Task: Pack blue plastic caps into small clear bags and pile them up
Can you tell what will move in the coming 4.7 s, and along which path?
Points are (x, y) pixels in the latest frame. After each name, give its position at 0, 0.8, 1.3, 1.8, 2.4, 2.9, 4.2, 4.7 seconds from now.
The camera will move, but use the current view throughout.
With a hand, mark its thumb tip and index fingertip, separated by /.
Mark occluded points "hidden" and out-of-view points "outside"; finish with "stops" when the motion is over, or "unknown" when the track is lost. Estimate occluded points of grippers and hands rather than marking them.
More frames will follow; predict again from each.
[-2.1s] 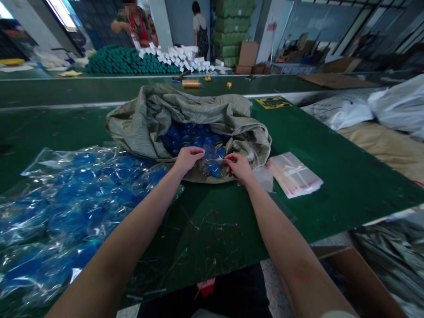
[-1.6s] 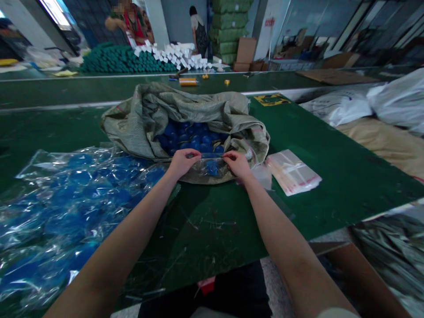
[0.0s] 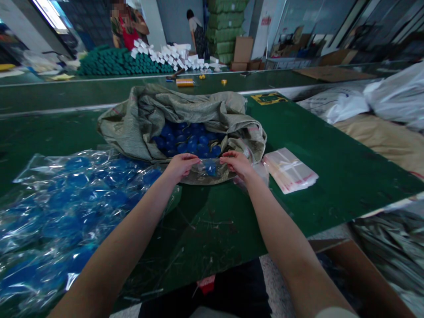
left hand: (202, 160)/(198, 160) (201, 165)/(198, 164) (202, 164)/(198, 163) (201, 164)/(198, 162) (204, 170)/(201, 172) (198, 165)/(194, 165) (199, 164)/(197, 166) (198, 162)/(196, 164)
right hand: (220, 159)/(223, 156) (221, 167)/(222, 161) (221, 167)/(223, 161) (220, 169)/(222, 162) (220, 169)/(222, 162) (218, 161)/(218, 164) (215, 163)/(217, 165) (218, 153)/(220, 157)

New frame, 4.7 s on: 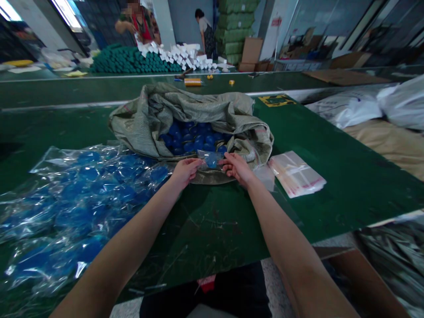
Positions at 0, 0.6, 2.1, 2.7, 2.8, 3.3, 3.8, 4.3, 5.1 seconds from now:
small clear bag containing a blue cap: (211, 161) (212, 161) (213, 160) (212, 161) (212, 161) (212, 161) (213, 160) (212, 159) (81, 163)
left hand: (204, 161)/(202, 163) (205, 161)/(202, 164) (202, 156)/(204, 163) (211, 165)/(207, 168) (210, 166)/(208, 168) (212, 165)/(207, 168) (206, 164)/(205, 165) (205, 164)/(204, 165) (80, 168)/(76, 169)
right hand: (224, 153)/(226, 158) (221, 162)/(225, 157) (220, 165)/(222, 164) (220, 166)/(221, 166) (220, 166)/(221, 166) (219, 166)/(219, 167) (222, 164)/(221, 165) (223, 163)/(222, 164) (217, 161)/(217, 166)

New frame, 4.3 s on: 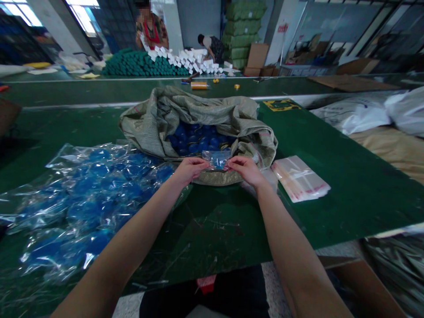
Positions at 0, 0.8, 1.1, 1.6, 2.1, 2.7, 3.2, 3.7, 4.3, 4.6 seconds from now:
small clear bag containing a blue cap: (217, 161) (96, 160) hidden hidden hidden hidden hidden hidden hidden hidden
blue plastic cap: hidden hidden hidden hidden (265, 215) (217, 184) stops
small clear plastic bag: (286, 212) (286, 212) (286, 212) (286, 212) (278, 212) (268, 212) (201, 153) (208, 153) (201, 157) (207, 156)
left hand: (210, 165)/(209, 166) (96, 164)/(92, 165) (156, 158)/(152, 158) (207, 148)/(201, 142) (267, 228)/(273, 210) (223, 188)/(220, 173) (201, 151)/(204, 158) (200, 152)/(198, 156) (213, 157)/(212, 160) (213, 159)/(215, 161)
right hand: (228, 165)/(227, 166) (222, 163)/(221, 168) (227, 158)/(227, 161) (289, 124)/(279, 131) (304, 129)/(281, 134) (276, 202)/(269, 203) (234, 144)/(220, 153) (224, 157)/(225, 159) (215, 159)/(215, 164) (219, 158)/(215, 163)

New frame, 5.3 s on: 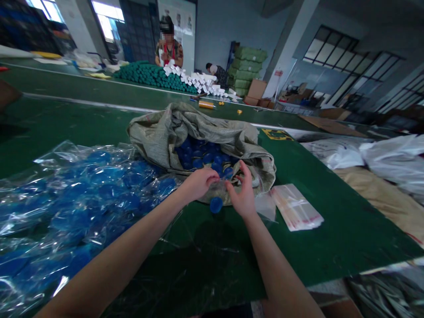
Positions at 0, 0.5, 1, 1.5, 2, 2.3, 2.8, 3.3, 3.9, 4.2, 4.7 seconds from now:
blue plastic cap: (216, 205) (216, 205) (216, 205) (216, 205) (216, 205) (216, 205) (217, 206) (240, 184) (240, 182) (236, 183) (236, 183)
small clear plastic bag: (219, 187) (226, 180) (221, 177) (224, 171) (224, 172) (221, 182) (229, 177) (235, 179) stops
left hand: (217, 179)/(219, 183) (224, 178)/(221, 183) (220, 177)/(218, 181) (217, 179)/(213, 184) (214, 176)/(210, 182) (213, 171)/(209, 174) (222, 177)/(218, 176) (228, 178)/(226, 178) (229, 180)/(227, 182) (228, 175)/(226, 178) (230, 175)/(227, 179)
right hand: (228, 182)/(236, 166) (232, 179)/(234, 180) (228, 181)/(229, 182) (233, 183)/(234, 188) (232, 184)/(233, 189) (224, 180)/(226, 185) (222, 214)/(217, 202) (244, 191)/(245, 181) (237, 187)/(246, 179) (236, 188)/(242, 180) (236, 191)/(239, 178)

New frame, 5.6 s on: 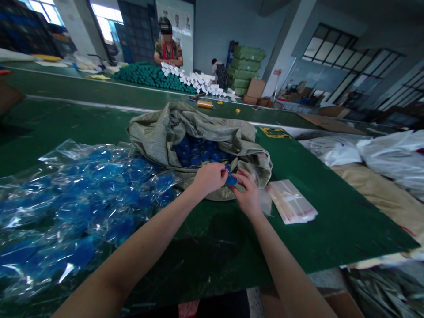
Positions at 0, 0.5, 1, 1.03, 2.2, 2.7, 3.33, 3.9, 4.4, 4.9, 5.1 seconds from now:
blue plastic cap: (231, 180) (230, 178) (228, 176) (228, 175) (214, 169) (210, 175) (205, 181) (209, 176) stops
small clear plastic bag: (229, 173) (228, 173) (227, 172) (227, 172) (216, 164) (213, 170) (207, 177) (212, 172) stops
left hand: (227, 171)/(223, 176) (226, 169)/(222, 176) (224, 168)/(221, 174) (223, 167)/(220, 173) (205, 155)/(205, 160) (210, 162)/(205, 163) (210, 163)/(208, 164) (211, 160)/(208, 160) stops
right hand: (232, 185)/(231, 175) (233, 185)/(229, 176) (233, 183)/(226, 170) (233, 182)/(226, 169) (227, 149)/(224, 143) (219, 157)/(214, 151) (212, 175)/(217, 177) (220, 169)/(221, 173) (219, 169)/(224, 176) (222, 165)/(226, 171) (224, 170)/(224, 173)

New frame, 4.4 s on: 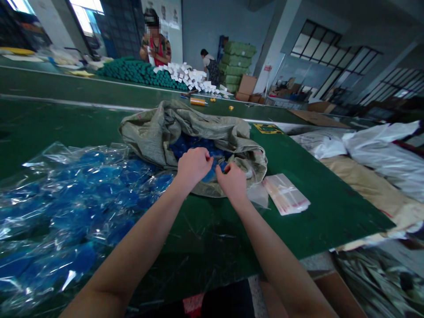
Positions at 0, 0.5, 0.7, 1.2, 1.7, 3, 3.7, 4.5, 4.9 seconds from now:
blue plastic cap: (210, 174) (209, 175) (209, 175) (221, 176) (216, 185) (218, 184) (219, 184) (220, 182) (219, 180)
small clear plastic bag: (213, 170) (213, 172) (213, 171) (222, 170) (217, 180) (219, 181) (220, 182) (221, 178) (219, 174)
left hand: (212, 159)/(208, 159) (211, 158)/(208, 159) (212, 158)/(209, 159) (217, 159)/(214, 160) (214, 165)/(210, 170) (225, 170)/(225, 171) (225, 169)/(224, 169) (191, 142)/(187, 149) (211, 160)/(208, 161)
right hand: (218, 166)/(223, 173) (221, 163)/(225, 169) (223, 167)/(223, 171) (235, 164)/(234, 168) (230, 172)/(229, 176) (226, 172)/(222, 171) (227, 171)/(223, 173) (232, 167)/(230, 169) (233, 165)/(230, 168)

